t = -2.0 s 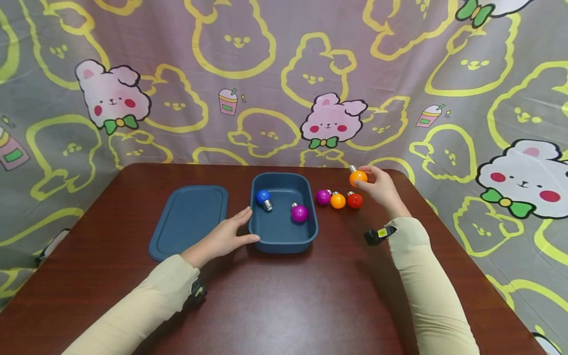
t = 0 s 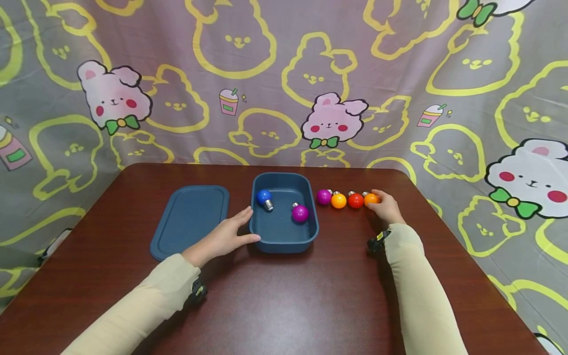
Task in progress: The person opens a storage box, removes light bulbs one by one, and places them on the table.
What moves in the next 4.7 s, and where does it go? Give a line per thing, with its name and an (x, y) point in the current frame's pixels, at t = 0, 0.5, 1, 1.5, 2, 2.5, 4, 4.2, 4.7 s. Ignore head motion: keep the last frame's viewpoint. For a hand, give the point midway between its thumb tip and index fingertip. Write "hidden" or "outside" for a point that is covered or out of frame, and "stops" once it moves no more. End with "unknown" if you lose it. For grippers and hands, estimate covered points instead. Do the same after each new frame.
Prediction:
purple light bulb: (300, 213) (300, 213) (300, 213) (300, 213) (300, 213) (300, 213) (294, 211) (292, 215) (289, 218)
right hand: (370, 198) (370, 197) (371, 198) (371, 198) (377, 190) (350, 169) (288, 213) (288, 218) (283, 220)

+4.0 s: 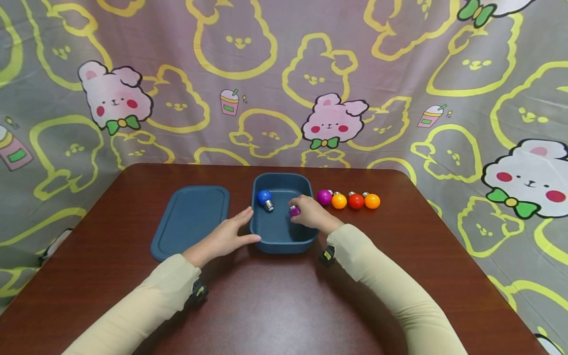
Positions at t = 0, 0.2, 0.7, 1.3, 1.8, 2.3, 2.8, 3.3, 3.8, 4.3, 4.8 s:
purple light bulb: (295, 211) (293, 215) (290, 219) (310, 194) (337, 200) (336, 218) stops
right hand: (289, 213) (289, 218) (283, 221) (307, 194) (335, 198) (334, 215) stops

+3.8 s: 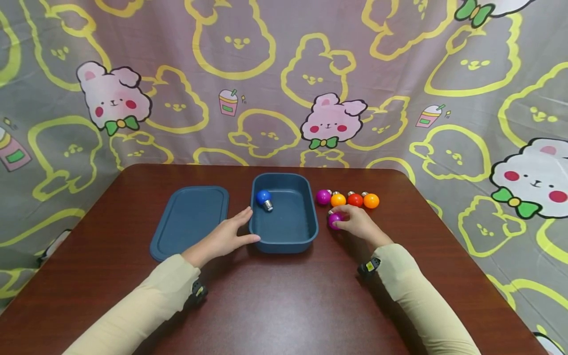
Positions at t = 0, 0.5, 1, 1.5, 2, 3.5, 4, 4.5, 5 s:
blue light bulb: (264, 198) (264, 198) (264, 198) (264, 198) (264, 198) (262, 201) (265, 197) (288, 178) (321, 184)
right hand: (332, 218) (331, 218) (334, 215) (329, 189) (290, 172) (261, 194) (262, 192) (286, 172) (320, 182)

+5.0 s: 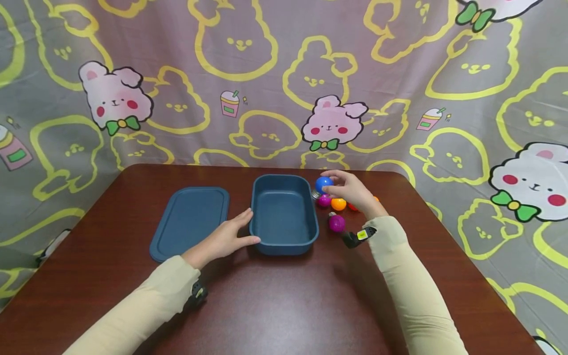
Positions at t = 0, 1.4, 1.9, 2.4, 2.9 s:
blue light bulb: (322, 185) (358, 222) stops
right hand: (322, 183) (358, 220) stops

